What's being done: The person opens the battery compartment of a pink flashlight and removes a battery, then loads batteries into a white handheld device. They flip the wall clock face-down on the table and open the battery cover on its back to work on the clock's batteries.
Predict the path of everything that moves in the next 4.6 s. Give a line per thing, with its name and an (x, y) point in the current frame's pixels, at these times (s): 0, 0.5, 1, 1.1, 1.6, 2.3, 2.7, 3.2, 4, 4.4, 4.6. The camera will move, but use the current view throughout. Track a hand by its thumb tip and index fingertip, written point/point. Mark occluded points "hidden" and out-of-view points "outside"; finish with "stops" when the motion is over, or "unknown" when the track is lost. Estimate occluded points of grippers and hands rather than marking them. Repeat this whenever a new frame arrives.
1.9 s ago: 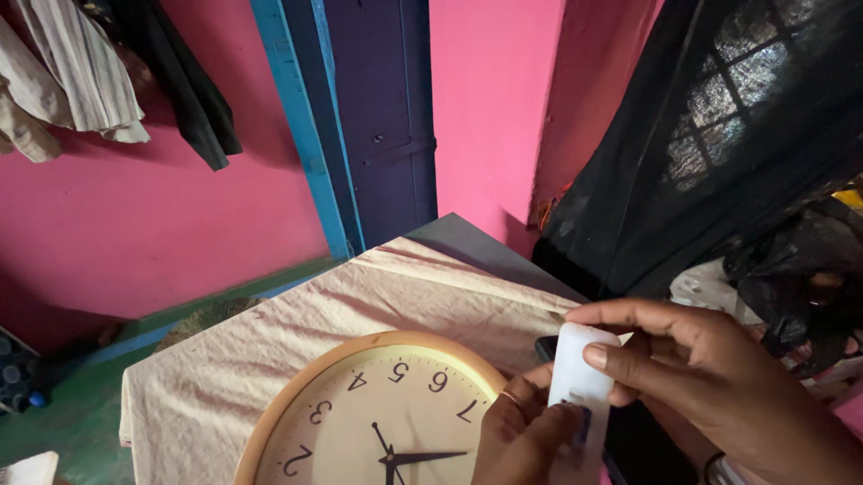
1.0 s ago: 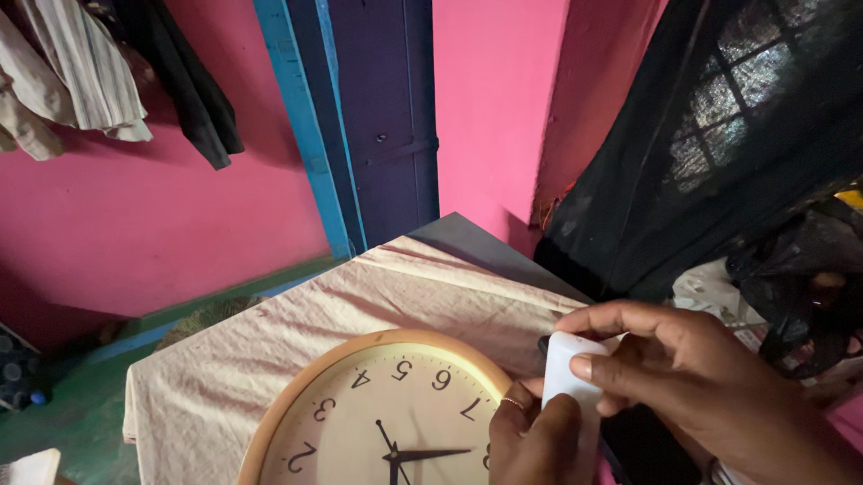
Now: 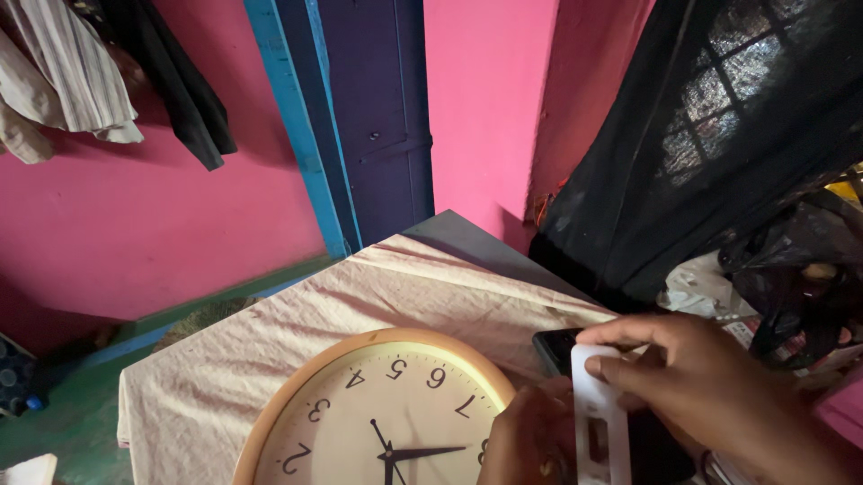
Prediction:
white handheld device: (600, 420) (575, 467) (578, 479) (578, 479) (578, 479) (578, 479) (578, 479) (578, 479) hidden hidden hidden
round wall clock with yellow rim: (387, 442) (387, 442) (387, 442) (387, 442) (387, 442) (387, 442) (387, 442) (393, 451) (449, 375) (304, 406) (289, 408)
left hand: (546, 403)/(585, 388) (517, 391)/(532, 375) (460, 367)/(501, 352) (492, 374)/(503, 348) (490, 389)/(488, 369) (363, 428)/(349, 394) (297, 451)/(250, 416) (272, 452)/(236, 436) (352, 391)/(363, 372) (353, 382)/(389, 362) (325, 383)/(366, 360)
right hand: (590, 365)/(579, 346) (567, 412)/(560, 399) (496, 431)/(488, 412) (513, 390)/(497, 369) (502, 381)/(501, 363) (473, 394)/(476, 380) (475, 401)/(481, 379) (477, 397)/(482, 363) (469, 325)/(420, 260) outside/(327, 378) (347, 468)/(351, 360)

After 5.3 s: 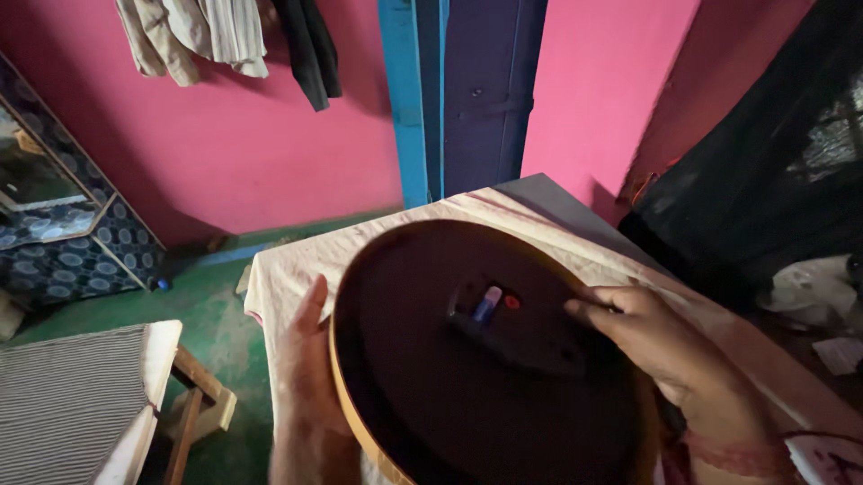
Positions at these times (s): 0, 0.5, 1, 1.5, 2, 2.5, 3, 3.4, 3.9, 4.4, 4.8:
round wall clock with yellow rim: (491, 361) (484, 383) (466, 381) (465, 337) (474, 347) (465, 369) (458, 398) (459, 408) (460, 407) (463, 408) (464, 401)
left hand: (329, 290)/(386, 282) (352, 359)/(362, 342) (337, 341)/(345, 384) (384, 403)/(399, 388) (355, 379)/(330, 350) (328, 357)/(332, 341) (327, 393)/(328, 382) (322, 389)/(325, 381) (332, 382)/(331, 382) (339, 373)/(334, 374) (346, 366)/(338, 375)
right hand: (569, 307)/(562, 311) (542, 334)/(544, 341) (539, 311)/(531, 293) (570, 310)/(582, 271) (584, 310)/(586, 276) (576, 340)/(575, 291) (550, 360)/(543, 321) (552, 361)/(545, 324) (552, 352)/(543, 319) (560, 356)/(552, 325) (566, 359)/(554, 327)

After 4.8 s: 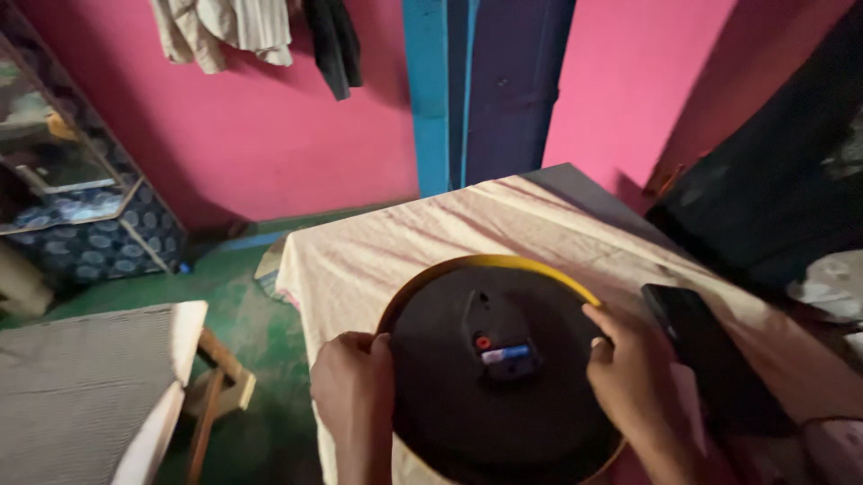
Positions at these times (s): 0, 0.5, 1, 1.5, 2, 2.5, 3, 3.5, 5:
left hand: (379, 336)/(371, 344) (468, 329)/(454, 312) (525, 348)/(469, 299) (528, 348)/(465, 302) (532, 344)/(464, 297) (530, 335)/(467, 294) (529, 336)/(468, 294) (508, 337)/(457, 291) (490, 341)/(464, 289)

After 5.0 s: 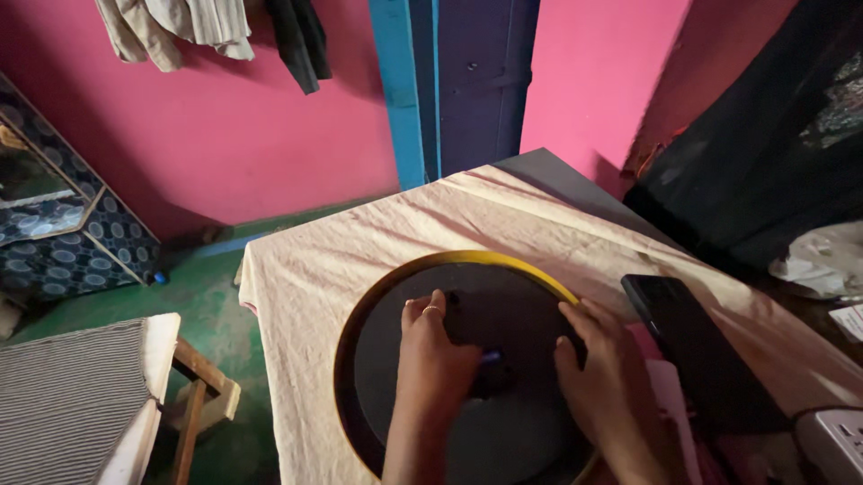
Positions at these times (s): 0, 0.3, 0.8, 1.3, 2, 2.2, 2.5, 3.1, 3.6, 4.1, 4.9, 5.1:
left hand: (461, 343)/(434, 290) (483, 353)/(431, 288) (448, 345)/(431, 294) (485, 354)/(435, 289) (510, 353)/(432, 282) (512, 350)/(432, 284) (511, 356)/(432, 287) (501, 342)/(434, 288) (425, 337)/(434, 300) (437, 347)/(435, 299) stops
right hand: (562, 338)/(567, 302) (562, 338)/(567, 303) (562, 339)/(567, 302) (563, 339)/(570, 305) (562, 340)/(568, 304) (564, 341)/(570, 304) (564, 340)/(570, 303) (563, 341)/(568, 305) (551, 339)/(551, 303) (466, 361)/(475, 347) (454, 351)/(457, 341) (448, 360)/(459, 352)

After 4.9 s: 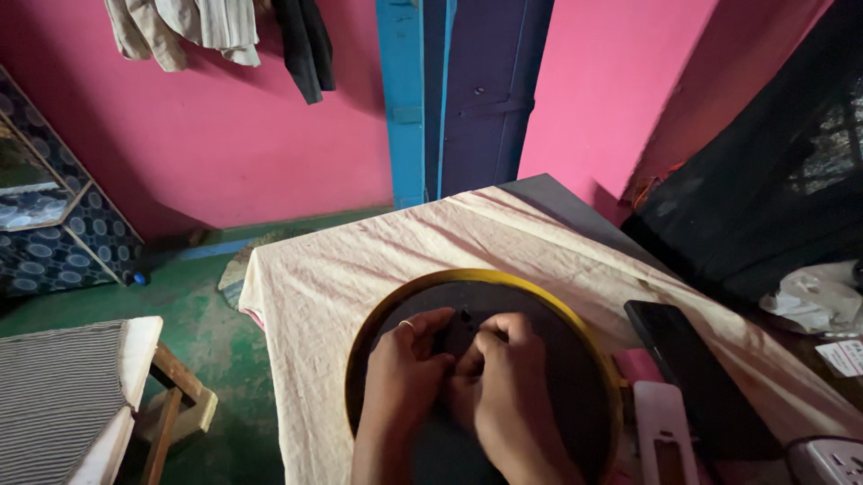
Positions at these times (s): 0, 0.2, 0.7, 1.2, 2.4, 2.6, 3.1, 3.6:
right hand: (467, 369)/(470, 359) (461, 377)/(473, 370) (452, 379)/(467, 360) (487, 360)/(495, 351) (459, 384)/(478, 354) (457, 385)/(474, 349) (445, 374)/(458, 343) (490, 362)/(490, 340)

